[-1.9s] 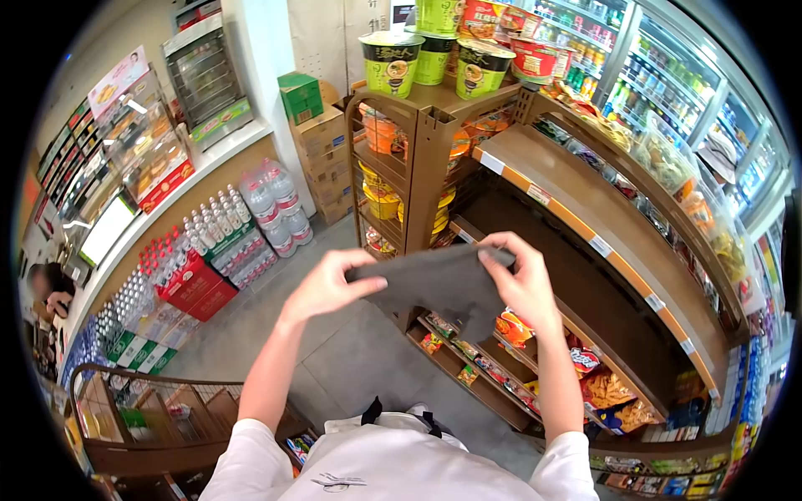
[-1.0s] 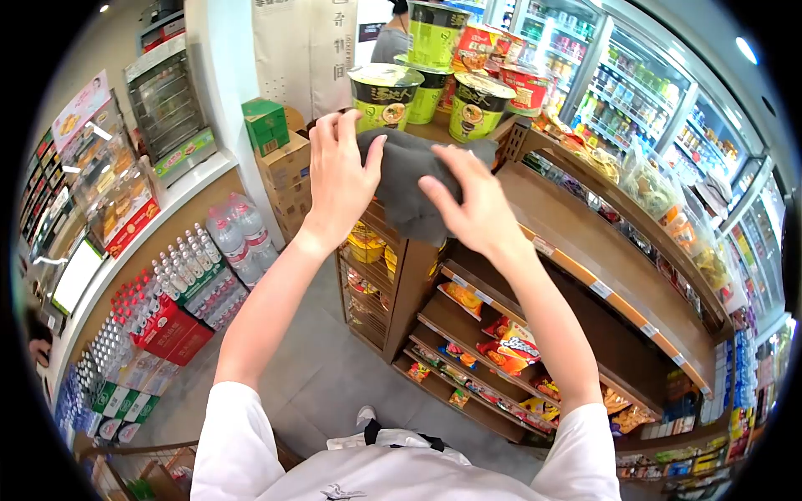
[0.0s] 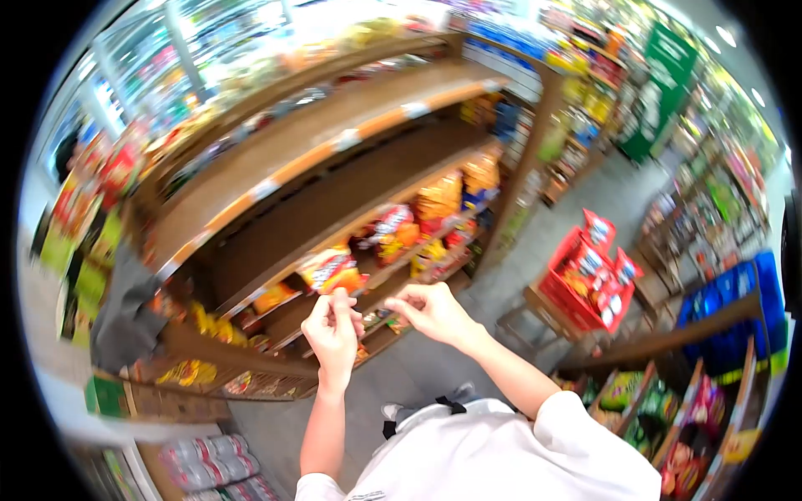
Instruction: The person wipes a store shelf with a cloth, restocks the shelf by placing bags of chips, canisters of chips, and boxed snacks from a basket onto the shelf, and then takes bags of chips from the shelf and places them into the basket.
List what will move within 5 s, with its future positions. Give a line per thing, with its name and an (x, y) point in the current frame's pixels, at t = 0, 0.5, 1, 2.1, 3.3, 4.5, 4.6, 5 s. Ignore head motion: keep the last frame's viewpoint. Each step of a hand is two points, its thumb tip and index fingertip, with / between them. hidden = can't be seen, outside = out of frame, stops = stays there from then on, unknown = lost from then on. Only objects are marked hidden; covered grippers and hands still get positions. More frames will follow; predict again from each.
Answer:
red tomato chip bag: (585, 267) (585, 267) (585, 267) (589, 253) (318, 323) (227, 244) stops
left hand: (340, 292)/(353, 305) (548, 286)/(546, 285) (572, 272)/(563, 273) (587, 263)/(571, 246) (341, 356)/(313, 342) (222, 265)/(202, 255) stops
right hand: (391, 303)/(393, 305) (572, 281)/(568, 288) (591, 288)/(596, 292) (597, 263)/(607, 253) (331, 323)/(325, 313) (237, 241)/(238, 223) stops

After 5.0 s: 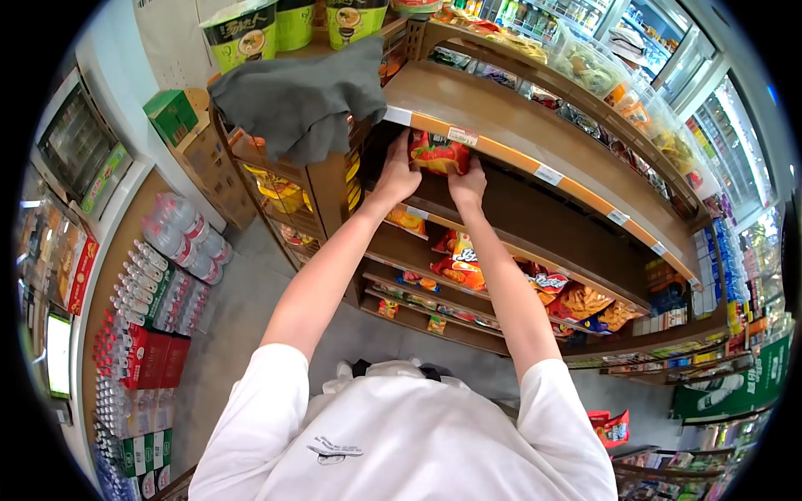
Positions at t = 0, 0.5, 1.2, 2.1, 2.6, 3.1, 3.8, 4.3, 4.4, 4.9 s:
red tomato chip bag: (614, 428) (614, 428) (614, 428) (614, 428) (613, 432) (618, 435) (570, 411) (479, 387) (470, 385) (519, 267)
left hand: (417, 161)/(410, 127) (412, 235)/(415, 239) (449, 328)/(438, 358) (601, 437)/(584, 442) (610, 435)/(612, 415) (619, 437)/(620, 426) (568, 427)/(557, 401) (465, 404)/(454, 383) (452, 400)/(442, 380) (501, 321)/(483, 275)
right hand: (452, 165)/(467, 153) (455, 218)/(448, 242) (486, 325)/(483, 339) (604, 449)/(596, 449) (601, 438)/(607, 443) (608, 441)/(610, 440) (575, 417)/(575, 400) (495, 393)/(493, 373) (486, 396)/(484, 373) (532, 297)/(525, 280)

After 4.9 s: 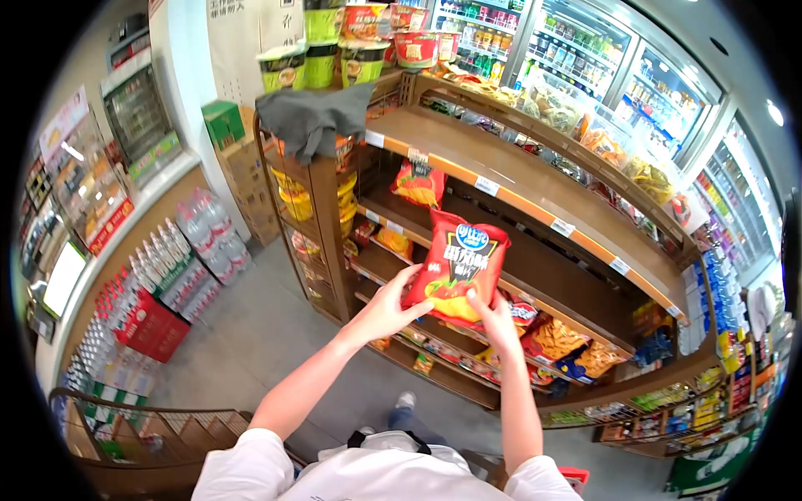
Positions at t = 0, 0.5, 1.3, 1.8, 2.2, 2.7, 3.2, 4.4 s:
red tomato chip bag: (459, 266) (480, 220) (474, 210) stops
left hand: (432, 306)/(423, 266) (459, 226)/(454, 202) (439, 229)/(441, 215) (374, 288)/(375, 287) (420, 311)/(418, 316) (520, 479)/(522, 479) outside outside
right hand: (469, 293)/(472, 286) (486, 222)/(497, 217) (474, 233)/(484, 227) (425, 289)/(422, 293) (474, 347)/(470, 353) (530, 497)/(527, 493) outside outside

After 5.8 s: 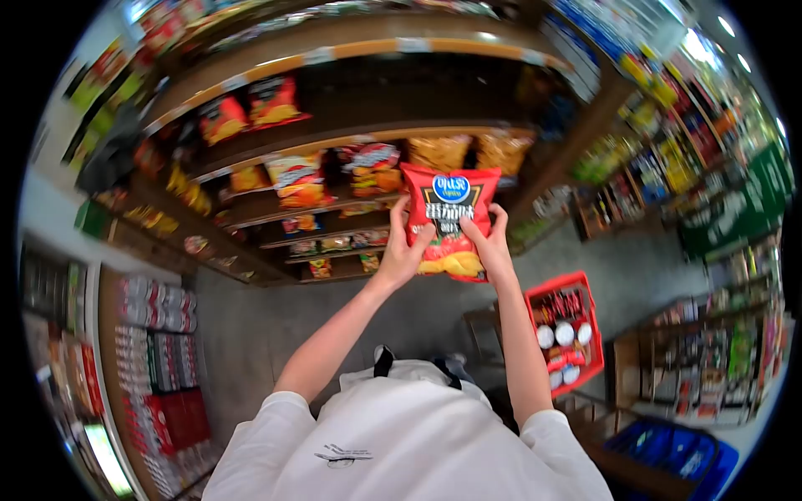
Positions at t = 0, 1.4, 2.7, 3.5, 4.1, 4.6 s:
red tomato chip bag: (449, 222) (211, 147) (213, 134) stops
left hand: (432, 225)/(409, 196) (201, 173)/(196, 164) (187, 173)/(178, 161) (308, 255)/(303, 266) (501, 356)/(497, 359) (542, 356)/(536, 351)
right hand: (462, 220)/(485, 207) (215, 137)/(233, 125) (225, 136)/(235, 129) (347, 238)/(347, 258) (535, 351)/(533, 345) (589, 399)/(581, 397)

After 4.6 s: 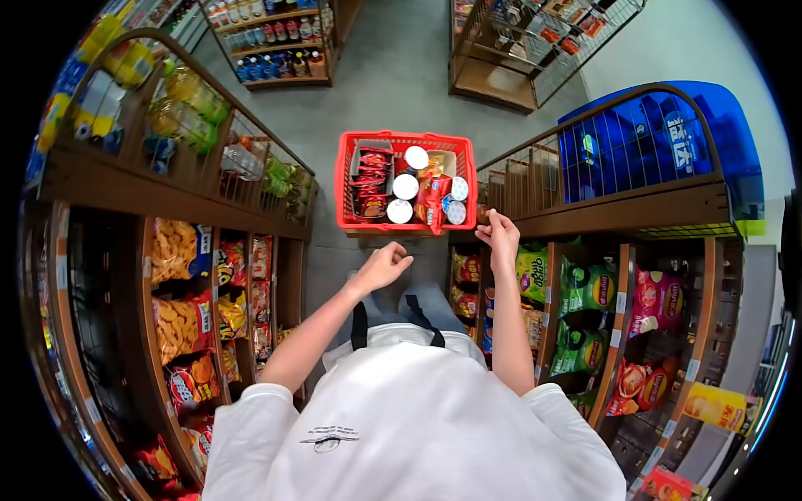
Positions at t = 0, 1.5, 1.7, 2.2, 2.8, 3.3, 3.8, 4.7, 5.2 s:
red tomato chip bag: (434, 200) (432, 190) (404, 207) (312, 346) (299, 487) (203, 497) (164, 475) stops
left hand: (412, 257)/(404, 255) (407, 182)/(407, 184) (355, 186)/(368, 193) (329, 377)/(300, 357) outside/(302, 491) outside (170, 490)/(171, 488) outside/(194, 500) (241, 440)/(246, 434)
right hand: (495, 208)/(487, 213) (448, 171)/(436, 147) (418, 175)/(396, 171) (297, 321)/(296, 319) (307, 492)/(287, 474) (213, 498)/(194, 483) (160, 481)/(147, 463) (182, 483)/(164, 467) (239, 435)/(234, 426)

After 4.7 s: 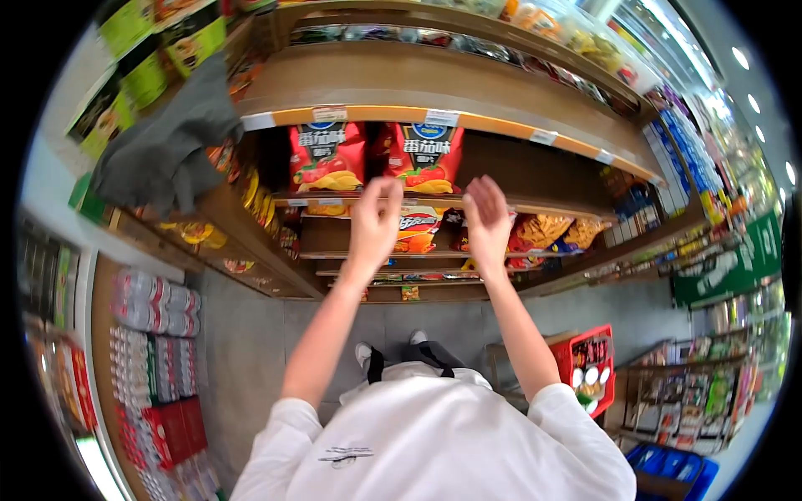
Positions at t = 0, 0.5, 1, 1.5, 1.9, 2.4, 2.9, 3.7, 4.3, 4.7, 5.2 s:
open box of red and black snack packets: (589, 352) (589, 352) (589, 352) (589, 352) (589, 352) (590, 352) (592, 351) (630, 329) (615, 327) (576, 334) (554, 296)
left hand: (400, 189)/(401, 188) (494, 297)/(493, 300) (574, 385)/(569, 386) (578, 374)/(573, 372) (594, 341)/(591, 337) (588, 340)/(584, 339) (587, 341)/(584, 341) (621, 324)/(616, 324) (611, 331)/(603, 332) (578, 400)/(565, 357) (527, 392)/(518, 343)
right hand: (466, 197)/(481, 178) (541, 309)/(540, 303) (595, 394)/(592, 391) (595, 391)/(591, 393) (601, 371)/(602, 373) (592, 367)/(591, 369) (595, 362)/(593, 366) (645, 340)/(642, 337) (624, 337)/(622, 327) (592, 347)/(585, 313) (589, 322)/(589, 249)

